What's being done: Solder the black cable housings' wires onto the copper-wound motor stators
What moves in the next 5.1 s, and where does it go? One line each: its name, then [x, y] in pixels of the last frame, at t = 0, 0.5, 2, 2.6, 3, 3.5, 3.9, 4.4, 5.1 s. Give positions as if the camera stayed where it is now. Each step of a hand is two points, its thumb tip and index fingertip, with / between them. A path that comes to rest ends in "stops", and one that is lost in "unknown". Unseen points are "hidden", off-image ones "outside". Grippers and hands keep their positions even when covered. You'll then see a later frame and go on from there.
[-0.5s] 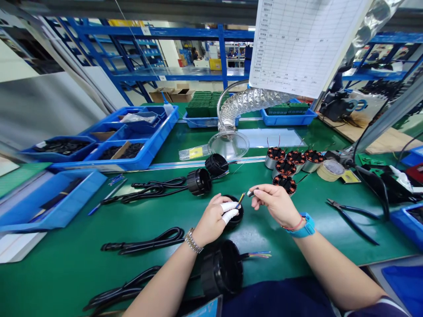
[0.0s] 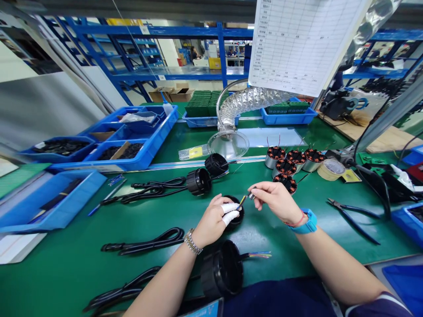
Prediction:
black housing with cable: [233, 210] [233, 211] [229, 208] [230, 207] [230, 207] [229, 206] [225, 210] [222, 197] [221, 188]
black housing with cable: [221, 269] [221, 269] [221, 269] [221, 269] [221, 269] [221, 269] [221, 269] [221, 269] [223, 254]
small black heat-shrink sleeves: [250, 195] [249, 194] [243, 206] [249, 198] [249, 199] hidden hidden hidden hidden
left hand: [237, 212]/[241, 217] [237, 212]/[241, 216] [239, 213]/[238, 211] [237, 214]/[242, 211] [239, 215]/[242, 211] [241, 217]/[241, 214] [219, 222]/[221, 200] [151, 226]/[155, 222] [143, 262]/[155, 243]
right hand: [252, 191]/[248, 193] [250, 190]/[248, 194] [243, 205]/[245, 205] [253, 194]/[255, 186] [251, 194]/[253, 188] [244, 207]/[241, 203] [258, 208]/[253, 201] [233, 218]/[224, 215] [258, 247]/[250, 248]

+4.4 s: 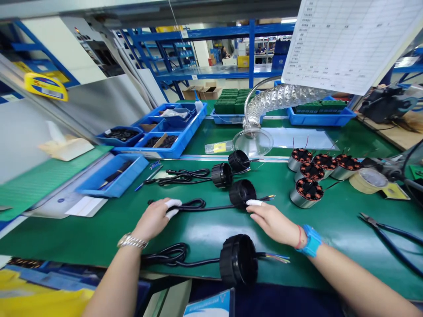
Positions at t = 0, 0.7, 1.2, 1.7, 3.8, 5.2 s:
black housing with cable: [243, 193] [242, 182] stops
black housing with cable: [238, 260] [240, 246] [254, 233] [262, 221] hidden [267, 233]
left hand: [180, 208]/[182, 205] [173, 237]/[182, 223] [260, 238]/[266, 239] [240, 235]/[252, 230] unknown
right hand: [252, 214]/[244, 210] [276, 248]/[267, 247] [272, 233]/[267, 234] [281, 225]/[283, 232] outside outside

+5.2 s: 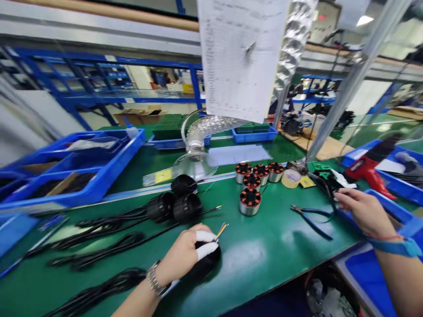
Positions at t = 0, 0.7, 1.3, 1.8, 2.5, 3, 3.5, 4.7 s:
black housing with cable: [206, 256] [198, 260] [198, 260] [198, 260] [201, 257] stops
small black heat-shrink sleeves: [336, 196] [221, 221] [220, 222] [211, 240] [214, 221] stops
left hand: [215, 246]/[215, 251] [209, 247]/[210, 250] [210, 246]/[209, 249] [210, 246]/[209, 247] [205, 244]/[208, 254] [206, 245]/[207, 256] [205, 244]/[207, 257] [205, 246]/[206, 259]
right hand: [329, 197]/[329, 197] [223, 222]/[224, 220] [221, 223]/[223, 222] [212, 235]/[215, 239] [219, 215]/[218, 217] [217, 216]/[216, 218] [218, 215]/[217, 218] [215, 218]/[215, 220]

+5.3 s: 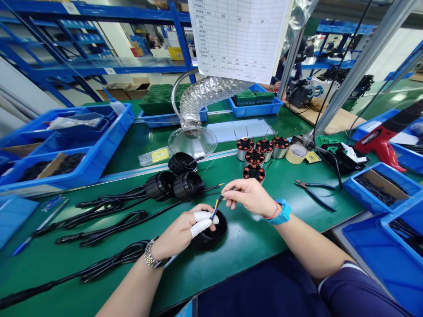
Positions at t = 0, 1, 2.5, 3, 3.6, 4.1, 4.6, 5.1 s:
black housing with cable: [211, 229] [200, 222] [197, 223] [197, 222] [198, 223] [199, 223] [193, 226] [172, 222]
small black heat-shrink sleeves: [221, 198] [222, 197] [212, 204] [211, 205] [211, 205] [212, 207] hidden hidden
left hand: [212, 221]/[215, 232] [216, 214]/[209, 221] [213, 216]/[215, 216] [214, 216]/[215, 214] [215, 217]/[215, 216] [215, 217]/[214, 216] [189, 244]/[189, 211] [43, 287]/[60, 268]
right hand: [223, 195]/[223, 197] [224, 196]/[229, 197] [217, 202]/[217, 193] [214, 204]/[217, 203] [219, 199]/[219, 201] [216, 207]/[215, 207] [218, 227]/[215, 225] [184, 231]/[183, 231]

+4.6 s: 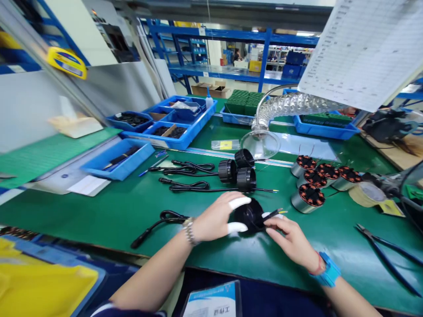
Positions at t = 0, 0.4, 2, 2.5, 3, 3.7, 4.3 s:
black housing with cable: [249, 217] [226, 204] hidden hidden [218, 193] stops
black housing with cable: hidden hidden hidden hidden [268, 250] [281, 254] [284, 246]
left hand: [244, 231]/[249, 203] [150, 207]/[158, 200] unknown
right hand: [267, 230]/[263, 226] [237, 217]/[234, 217] unknown

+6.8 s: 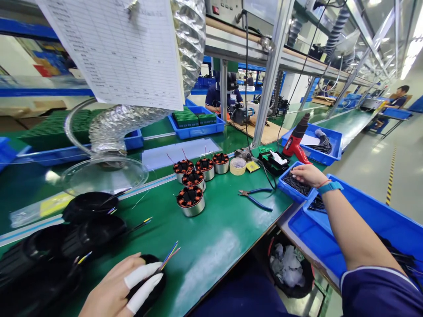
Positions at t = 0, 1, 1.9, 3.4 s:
black housing with cable: [145, 280] [132, 293] [131, 293] [132, 288]
small black heat-shrink sleeves: [291, 173] [184, 235] [150, 243] [159, 228]
left hand: [154, 283]/[160, 268] [143, 269]/[148, 268] [145, 272]/[143, 275] [129, 272]/[139, 276]
right hand: [289, 172]/[291, 176] [185, 232]/[182, 233] [152, 239]/[157, 239] [155, 231]/[161, 229]

